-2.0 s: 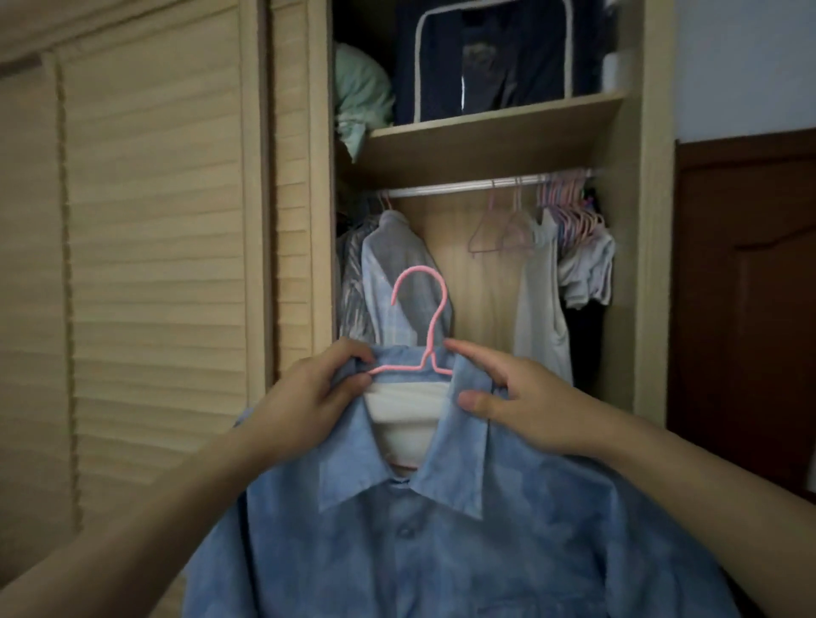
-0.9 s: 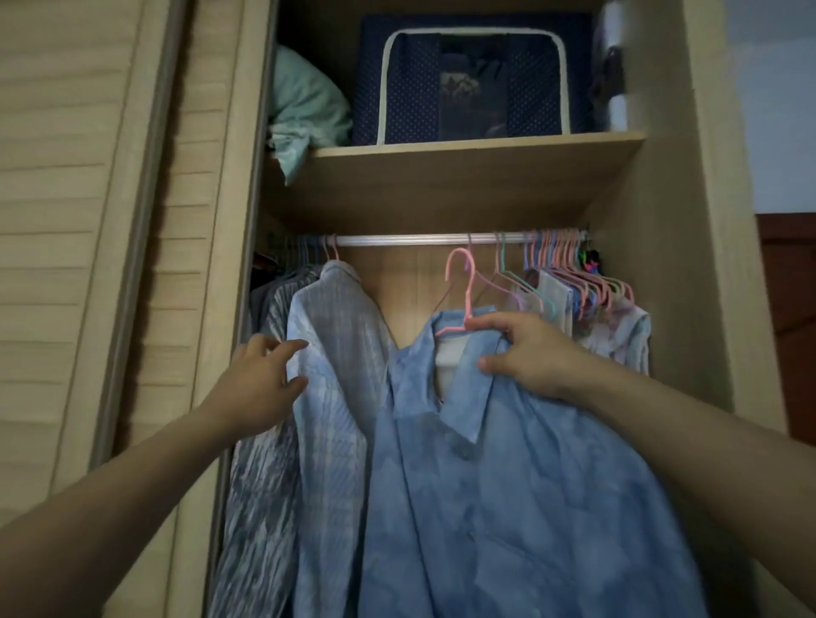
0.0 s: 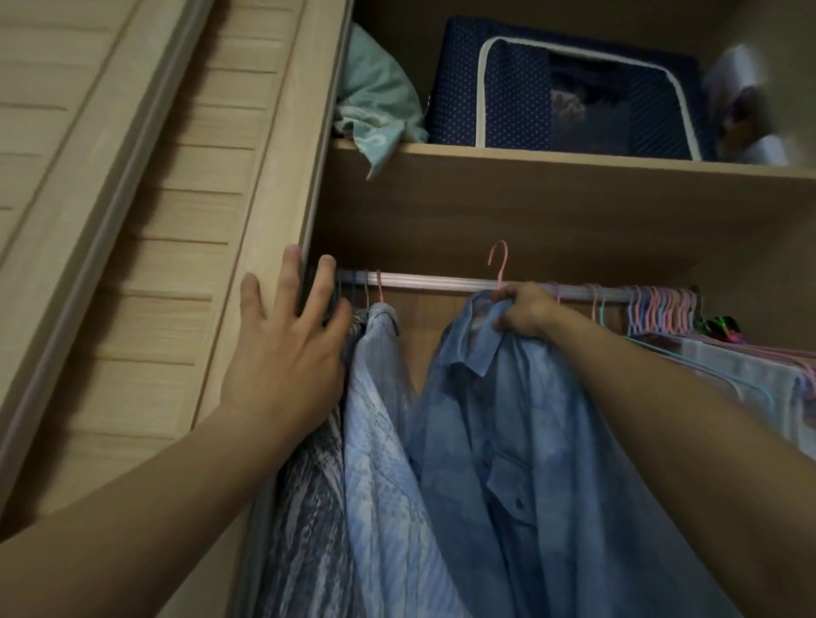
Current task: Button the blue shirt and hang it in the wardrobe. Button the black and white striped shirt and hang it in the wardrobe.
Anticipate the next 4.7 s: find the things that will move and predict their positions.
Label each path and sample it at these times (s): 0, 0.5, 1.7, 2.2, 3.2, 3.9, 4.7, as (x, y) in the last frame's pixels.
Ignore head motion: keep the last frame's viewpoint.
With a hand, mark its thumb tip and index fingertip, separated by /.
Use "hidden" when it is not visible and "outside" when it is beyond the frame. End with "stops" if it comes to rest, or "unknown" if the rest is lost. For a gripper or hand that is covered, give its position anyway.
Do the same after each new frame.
blue shirt on a pink hanger: (542, 478) (526, 488) (479, 529) (451, 535) outside outside hidden
magenta-pink wire hanger: (558, 296) (558, 296) (574, 365) (404, 321) (620, 401) hidden hidden
left hand: (332, 355)/(328, 304) (332, 351)/(321, 304) (332, 356)/(321, 317) (334, 340)/(324, 308) (323, 478)/(315, 391) unknown
right hand: (493, 330)/(492, 305) (503, 362)/(498, 339) (639, 373)/(638, 365) (404, 360)/(397, 360) (644, 439)/(635, 413) unknown

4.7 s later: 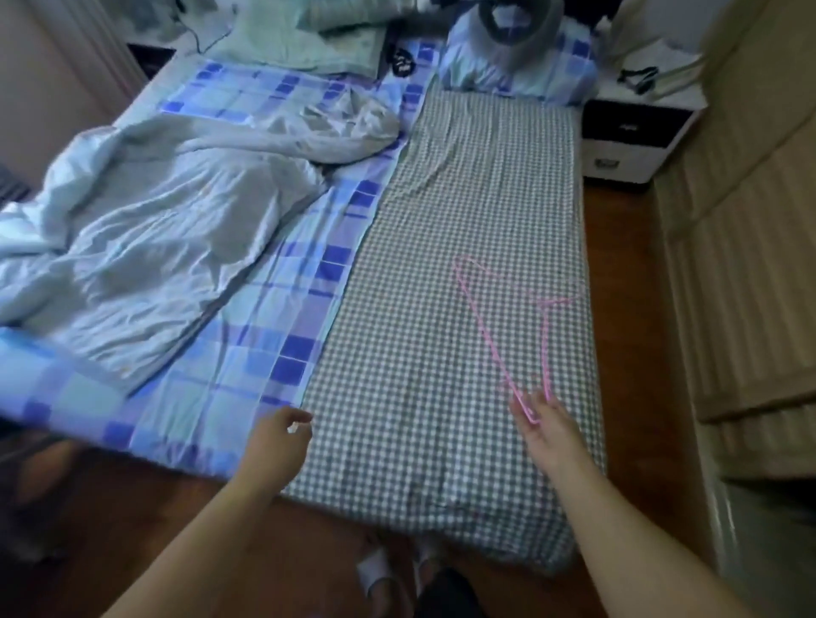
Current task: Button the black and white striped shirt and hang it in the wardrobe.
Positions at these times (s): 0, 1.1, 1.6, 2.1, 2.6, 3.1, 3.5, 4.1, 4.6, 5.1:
left hand: (304, 437)/(306, 431) outside outside outside outside outside outside outside outside unknown
right hand: (528, 397)/(532, 392) outside outside outside outside outside outside outside outside unknown

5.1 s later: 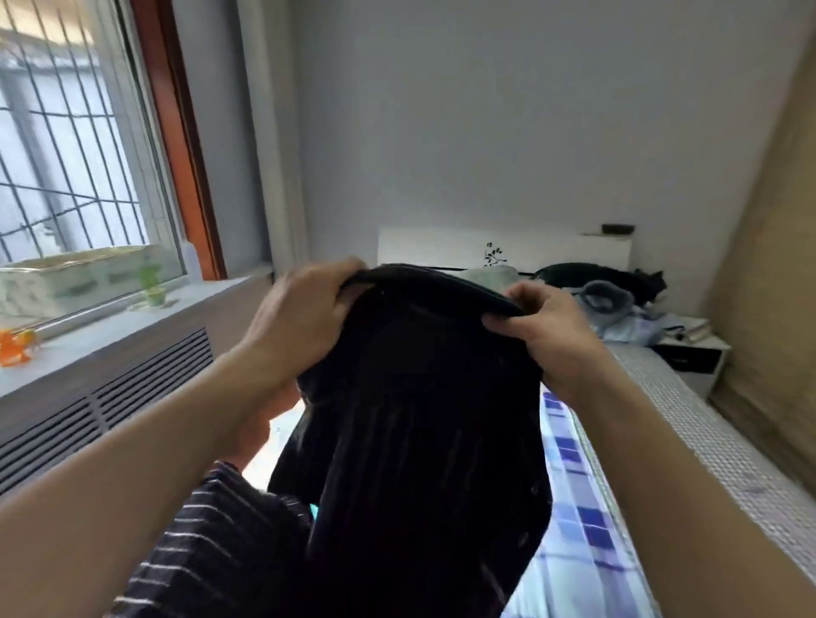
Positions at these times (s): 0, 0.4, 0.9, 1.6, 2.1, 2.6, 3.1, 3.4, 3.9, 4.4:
magenta-pink wire hanger: hidden hidden hidden hidden (743, 488) (742, 444) (719, 506) (723, 505) (711, 487) (731, 498)
black and white striped shirt: (408, 471) (619, 460) (749, 523) (732, 517) (667, 606) (677, 617) (679, 589) (713, 602) (719, 591) (726, 610)
left hand: (367, 276)/(370, 284) (614, 287)/(598, 305) (680, 375)/(671, 377) (668, 363)/(667, 366) (665, 552)/(629, 537) (606, 508)/(581, 502) (577, 470)/(574, 475) (783, 577)/(779, 572) (680, 469)/(672, 468) (702, 488)/(703, 490)
right hand: (480, 323)/(495, 312) outside outside outside (797, 534)/(794, 530) (788, 476)/(778, 478) (784, 528)/(774, 528) (755, 509)/(749, 511) (752, 493)/(752, 503) (729, 483)/(737, 480)

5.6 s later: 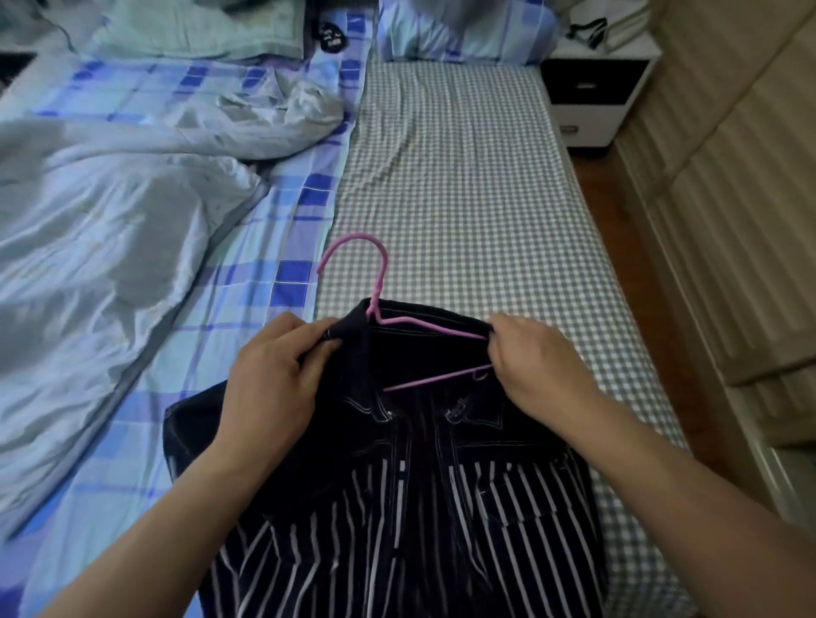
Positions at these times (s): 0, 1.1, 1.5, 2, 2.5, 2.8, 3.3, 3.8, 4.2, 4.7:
magenta-pink wire hanger: (402, 342) (421, 342) stops
black and white striped shirt: (408, 497) (433, 458) (433, 458) (423, 481) (431, 484) (434, 475) (444, 478) (439, 483) (433, 465) (425, 436)
left hand: (328, 340)/(342, 321) (367, 409)/(366, 373) (351, 534)/(333, 479) outside outside/(343, 600) (345, 566)/(352, 549) (339, 567)/(347, 558) (348, 586)/(359, 571) (412, 447)/(412, 413) (412, 399)/(409, 394)
right hand: (493, 334)/(495, 351) (449, 377)/(468, 346) (395, 514)/(411, 458) (524, 580)/(522, 591) (435, 613)/(430, 593) (389, 572)/(376, 538) (447, 526)/(408, 525) (455, 449)/(469, 413) (455, 449)/(471, 414) (444, 406)/(464, 404)

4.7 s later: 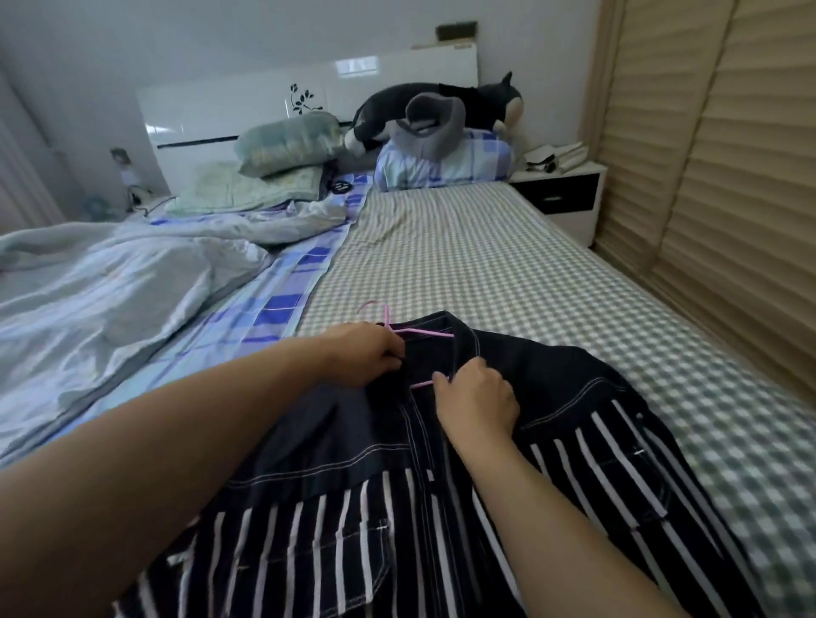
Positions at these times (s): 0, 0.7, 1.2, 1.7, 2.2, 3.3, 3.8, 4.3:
magenta-pink wire hanger: (414, 342) (398, 325) (389, 322) (376, 326) (369, 333) (351, 345) (340, 355) (323, 410)
black and white striped shirt: (440, 497) (433, 514) (443, 517) (438, 520) (439, 521) (440, 524) (443, 527) (445, 531)
left hand: (396, 361)/(394, 363) (384, 415)/(387, 417) (380, 406)/(382, 413) (397, 412)/(399, 423) (397, 417)/(401, 426) (404, 411)/(409, 421) (405, 413)/(415, 399) (400, 409)/(398, 397)
right hand: (438, 369)/(466, 375) (474, 383)/(465, 406) (461, 403)/(478, 375) (400, 423)/(419, 421) (402, 426)/(419, 418) (402, 444)/(420, 426) (447, 441)/(410, 424) (450, 387)/(457, 393)

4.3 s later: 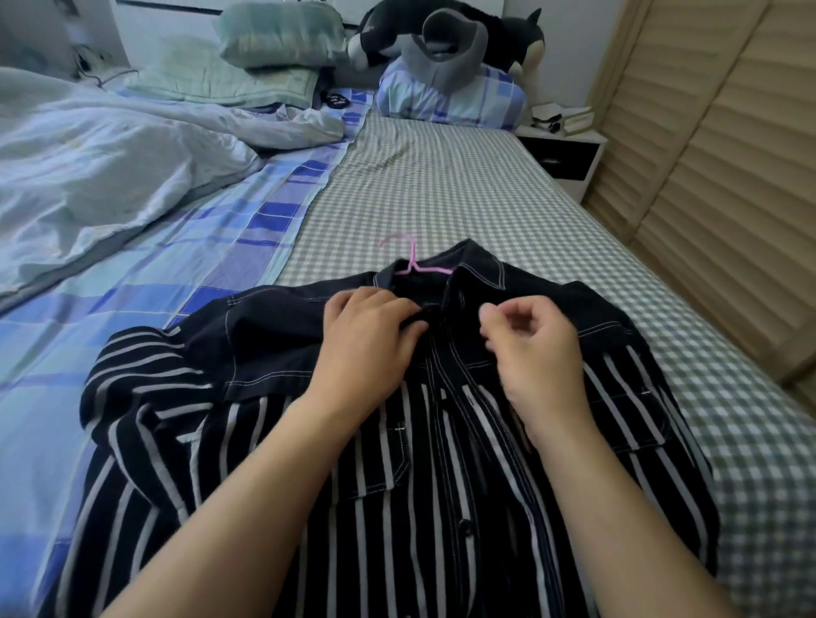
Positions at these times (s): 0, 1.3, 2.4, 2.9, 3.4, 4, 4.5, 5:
left hand: (422, 321)/(419, 311) (439, 330)/(447, 335) (431, 332)/(440, 337) (432, 327)/(438, 326) (437, 329)/(446, 327) (435, 339)/(444, 332) (436, 329)/(438, 323) (439, 330)/(434, 327)
right hand: (483, 304)/(487, 311) (448, 344)/(440, 338) (455, 342)/(449, 331) (450, 340)/(441, 330) (456, 345)/(437, 330) (463, 363)/(445, 332) (450, 339)/(458, 325) (446, 342)/(458, 325)

